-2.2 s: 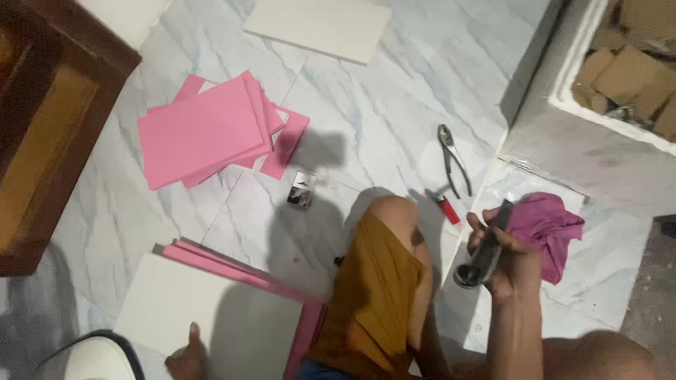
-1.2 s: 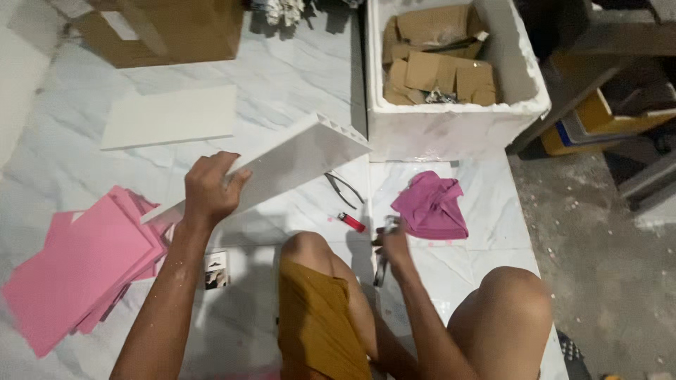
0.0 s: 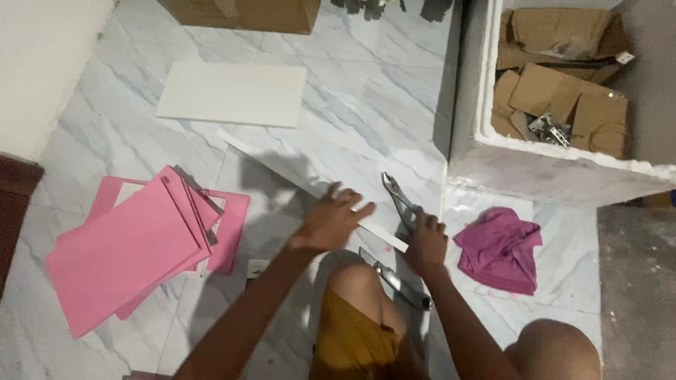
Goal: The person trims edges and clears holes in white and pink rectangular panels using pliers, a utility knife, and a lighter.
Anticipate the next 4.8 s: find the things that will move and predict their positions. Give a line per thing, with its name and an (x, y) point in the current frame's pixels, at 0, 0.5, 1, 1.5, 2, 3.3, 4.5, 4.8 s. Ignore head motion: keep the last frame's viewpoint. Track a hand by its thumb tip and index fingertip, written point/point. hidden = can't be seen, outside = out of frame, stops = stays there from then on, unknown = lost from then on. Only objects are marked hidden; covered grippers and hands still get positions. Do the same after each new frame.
white hollow-core panel: (315, 192) (301, 176) (306, 183) (305, 178) (304, 178) (309, 180) (300, 229) (298, 224)
metal pliers: (401, 201) (430, 225) (409, 284) (404, 271) (405, 267) (409, 261) (537, 283) (494, 274)
left hand: (358, 221)/(371, 206) (364, 224)/(379, 219) (361, 230)/(367, 234) (360, 231)/(363, 229) (359, 230)/(367, 229) (368, 234)/(371, 231) (295, 231)/(308, 240) (299, 222)/(304, 231)
right hand: (404, 234)/(421, 208) (422, 237)/(425, 254) (425, 313)/(420, 307) (426, 303)/(424, 299) (418, 296)/(426, 290) (428, 289)/(437, 289) (524, 277)/(501, 273) (496, 283)/(492, 272)

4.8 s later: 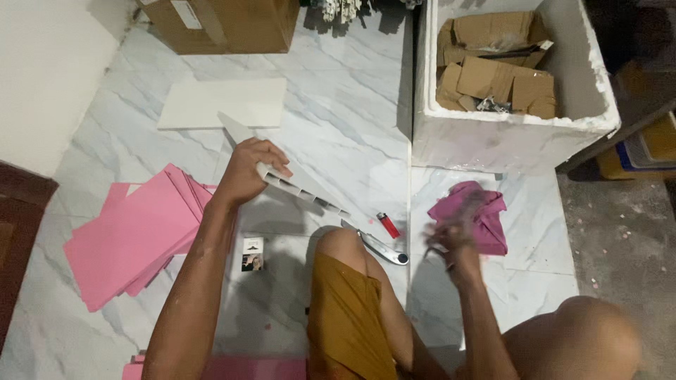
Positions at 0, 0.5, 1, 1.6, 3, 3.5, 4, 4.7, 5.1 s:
white hollow-core panel: (280, 172) (293, 160) (294, 161) (293, 162) (281, 158) (278, 149) (270, 162) (296, 170) (294, 172)
metal pliers: (456, 224) (374, 248) (372, 250) (371, 251) (392, 208) (379, 188) (418, 193) (477, 203) (430, 243)
left hand: (280, 173)/(284, 176) (308, 176)/(322, 184) (318, 188)/(339, 189) (317, 181)/(337, 184) (305, 186)/(314, 189) (324, 197)/(333, 197) (290, 163)/(249, 146) (282, 161)/(295, 150) (287, 167)/(295, 163)
right hand: (456, 228)/(453, 221) (396, 272)/(386, 260) (387, 278)/(387, 273) (381, 275)/(378, 267) (400, 229)/(411, 220) (380, 209)/(391, 202) (408, 214)/(407, 212) (471, 240)/(471, 210) (445, 275)/(434, 246)

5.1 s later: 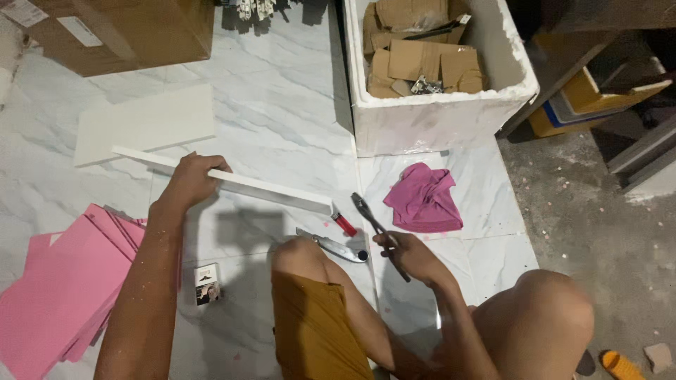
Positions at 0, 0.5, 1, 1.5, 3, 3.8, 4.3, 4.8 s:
white hollow-core panel: (227, 183) (222, 194) (216, 192) (219, 180) (230, 176) (216, 180) (221, 179) (225, 176)
metal pliers: (377, 229) (335, 244) (329, 242) (333, 222) (480, 210) (339, 252) (337, 253) (333, 248)
left hand: (218, 179)/(227, 173) (208, 193)/(221, 186) (294, 222)/(306, 226) (297, 207)/(306, 202) (305, 209)/(314, 206) (259, 191)/(281, 193) (279, 193)/(294, 192) (286, 190)/(296, 184)
right hand: (395, 259)/(382, 231) (376, 271)/(347, 259) (369, 264)/(340, 255) (346, 234)/(354, 240) (464, 212)/(455, 204) (363, 266)/(358, 267) (357, 265)/(358, 267) (354, 263)/(359, 259)

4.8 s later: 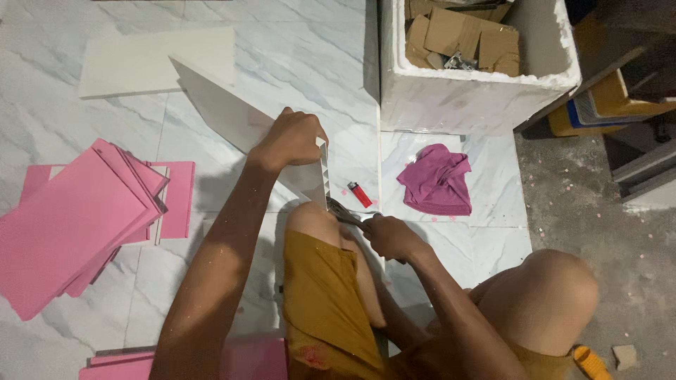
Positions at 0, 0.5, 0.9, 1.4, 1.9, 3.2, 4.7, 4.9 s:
white hollow-core panel: (250, 127) (243, 130) (251, 136) (221, 119) (226, 125) (244, 115) (263, 120) (263, 121)
silver utility knife: (361, 216) (361, 216) (361, 216) (361, 216) (361, 216) (376, 203) (375, 206) (369, 200)
metal pliers: (351, 216) (338, 217) (351, 213) (389, 187) (434, 208) (349, 156) stops
left hand: (312, 150)/(322, 145) (287, 135)/(306, 131) (312, 149)/(328, 155) (270, 123)/(290, 120) (307, 155)/(317, 147) (313, 173)/(325, 172) (325, 174)/(338, 171) (323, 179)/(338, 167)
right hand: (368, 235)/(372, 232) (348, 243)/(348, 238) (353, 223)/(364, 220) (390, 209)/(391, 218) (425, 216)/(430, 210) (381, 215)/(376, 207) (377, 215)/(377, 209) (368, 213)/(369, 202)

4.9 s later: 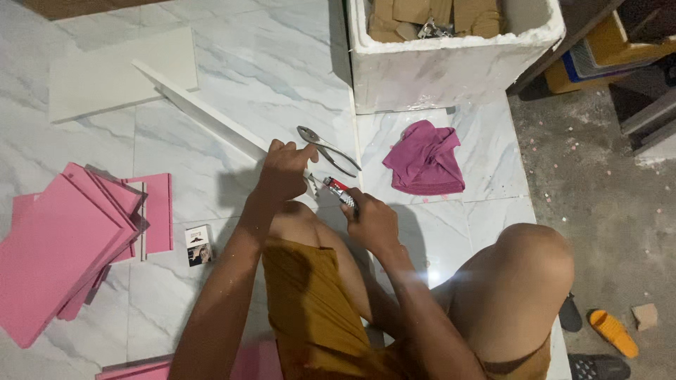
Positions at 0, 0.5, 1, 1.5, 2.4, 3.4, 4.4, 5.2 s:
white hollow-core panel: (224, 127) (222, 124) (219, 122) (214, 122) (216, 124) (211, 137) (232, 133) (253, 137)
silver utility knife: (342, 196) (337, 194) (329, 201) (323, 198) (323, 199) (326, 209) (307, 166) (322, 178)
left hand: (298, 177)/(311, 164) (297, 177)/(306, 173) (293, 179)/(311, 158) (294, 159)/(291, 168) (299, 160)/(292, 166) (288, 152)/(261, 133) (281, 170)/(241, 155) (329, 196)/(295, 179)
right hand: (345, 209)/(347, 196) (340, 205)/(342, 190) (333, 209)/(331, 198) (334, 206)/(318, 183) (332, 213)/(318, 189) (334, 214)/(319, 199) (286, 168)/(299, 172) (308, 187)/(318, 195)

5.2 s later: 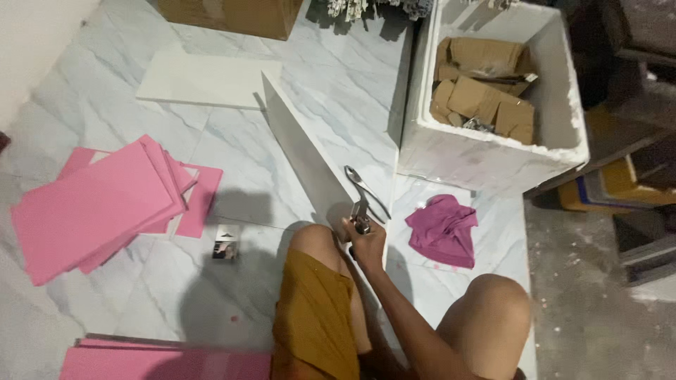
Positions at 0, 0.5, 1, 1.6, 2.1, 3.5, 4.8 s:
white hollow-core panel: (312, 164) (299, 157) (288, 148) (292, 151) (288, 166) (274, 108) (274, 143)
silver utility knife: (360, 216) (351, 226) (342, 214) (356, 216) (379, 237) (376, 238) (352, 230)
left hand: (359, 234)/(333, 210) (337, 191)/(298, 168) (327, 178)/(286, 155) (331, 174)/(301, 160) (287, 209)/(285, 199) (254, 74)/(228, 38) (316, 194)/(321, 194)
right hand: (343, 220)/(349, 230) (332, 227)/(341, 236) (363, 221)/(353, 211) (367, 216)/(364, 203) (382, 225)/(362, 232) (353, 231)/(353, 214) (355, 239)/(352, 242)

